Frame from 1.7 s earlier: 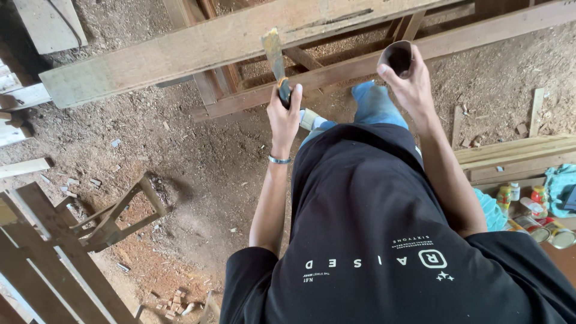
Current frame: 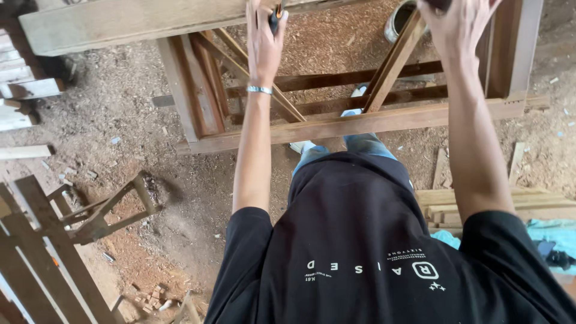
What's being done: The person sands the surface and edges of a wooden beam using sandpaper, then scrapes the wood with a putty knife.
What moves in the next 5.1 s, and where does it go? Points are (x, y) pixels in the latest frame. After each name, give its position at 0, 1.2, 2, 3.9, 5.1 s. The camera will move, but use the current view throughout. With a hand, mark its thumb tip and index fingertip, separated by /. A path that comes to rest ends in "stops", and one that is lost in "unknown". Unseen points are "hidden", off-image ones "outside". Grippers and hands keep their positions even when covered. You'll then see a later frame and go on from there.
putty knife with black and orange handle: (276, 14) outside outside hidden hidden
dark folded sandpaper: (437, 5) (416, 35) (443, 27) (547, 292) (422, 98)
long wooden beam: hidden outside outside (431, 101) (388, 109)
left hand: (288, 13)/(274, 12) outside outside (532, 86)/(428, 36) (383, 119)/(359, 97)
right hand: (420, 8)/outside (394, 43)/(413, 25) (423, 29)/(444, 13) (481, 241)/(541, 232) (410, 104)/(433, 86)

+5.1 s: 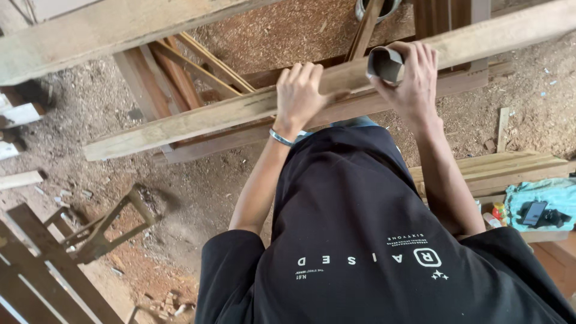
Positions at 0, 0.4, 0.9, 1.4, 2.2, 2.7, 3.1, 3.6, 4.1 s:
dark folded sandpaper: (385, 66) (383, 64) (384, 61) (382, 82) (387, 83) (380, 74) (371, 55) (379, 30) (366, 28)
long wooden beam: (347, 79) (346, 96) (334, 96) (334, 96) (331, 94) (339, 68) (330, 47) (313, 43) (309, 41)
left hand: (347, 94)/(319, 71) (357, 104)/(336, 74) (315, 106)/(295, 80) (319, 125)/(294, 83) (328, 123)/(301, 78) (321, 104)/(303, 54) (315, 83)/(295, 34) (319, 73)/(294, 23) (322, 69)/(298, 16)
right hand: (373, 73)/(394, 50) (377, 70)/(394, 52) (380, 67)/(394, 51) (374, 103)/(386, 62) (376, 113)/(388, 67) (376, 80)/(386, 58) (371, 60)/(378, 38) (372, 49)/(391, 20) (355, 42)/outside

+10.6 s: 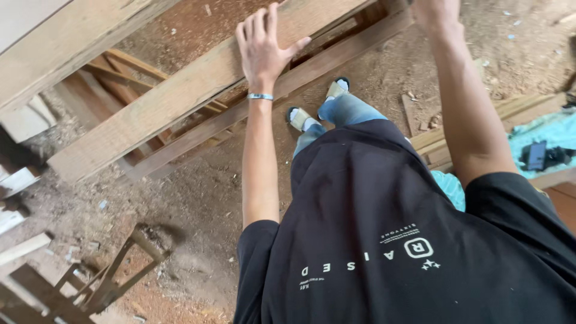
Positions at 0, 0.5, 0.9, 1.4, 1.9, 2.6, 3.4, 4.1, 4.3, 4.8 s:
dark folded sandpaper: hidden hidden outside (394, 10) outside (269, 74) hidden hidden (265, 71) (270, 45)
long wooden beam: (229, 65) (259, 60) (269, 68) (263, 77) (269, 67) (269, 67) (291, 59) (297, 58) (296, 53) (256, 65)
left hand: (311, 42)/(272, 2) (290, 46)/(265, 25) (248, 49)/(247, 61) (226, 66)/(229, 75) (241, 60)/(232, 51) (276, 71)/(264, 58) (267, 74)/(251, 69) (266, 76)/(256, 70) (290, 59)/(277, 47) (290, 43)/(272, 28)

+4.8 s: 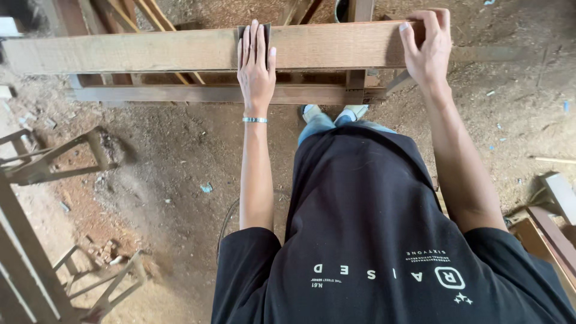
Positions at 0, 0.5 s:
long wooden beam: (225, 50) (206, 49)
left hand: (273, 46)/(262, 23) (267, 62)/(262, 43)
right hand: (410, 28)/(417, 20) (435, 13)/(436, 9)

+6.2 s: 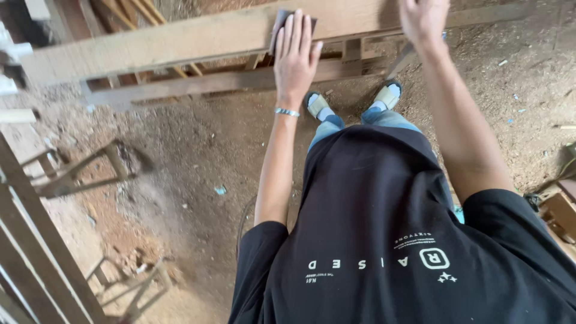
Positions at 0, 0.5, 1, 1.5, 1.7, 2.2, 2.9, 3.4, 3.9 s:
dark folded sandpaper: (292, 31) (308, 30) (300, 24) (299, 42) (294, 47) (233, 53) (278, 41) (272, 41) (286, 36)
long wooden beam: (229, 34) (268, 28) (233, 26) (220, 40) (222, 47) (221, 50) (242, 41) (226, 43) (222, 49)
left hand: (319, 42)/(306, 16) (325, 43)/(323, 16) (321, 40)/(310, 12) (323, 58)/(314, 32) (315, 65)/(308, 39) (256, 60)/(245, 43) (286, 52)/(277, 36) (285, 51)/(271, 35) (300, 51)/(287, 31)

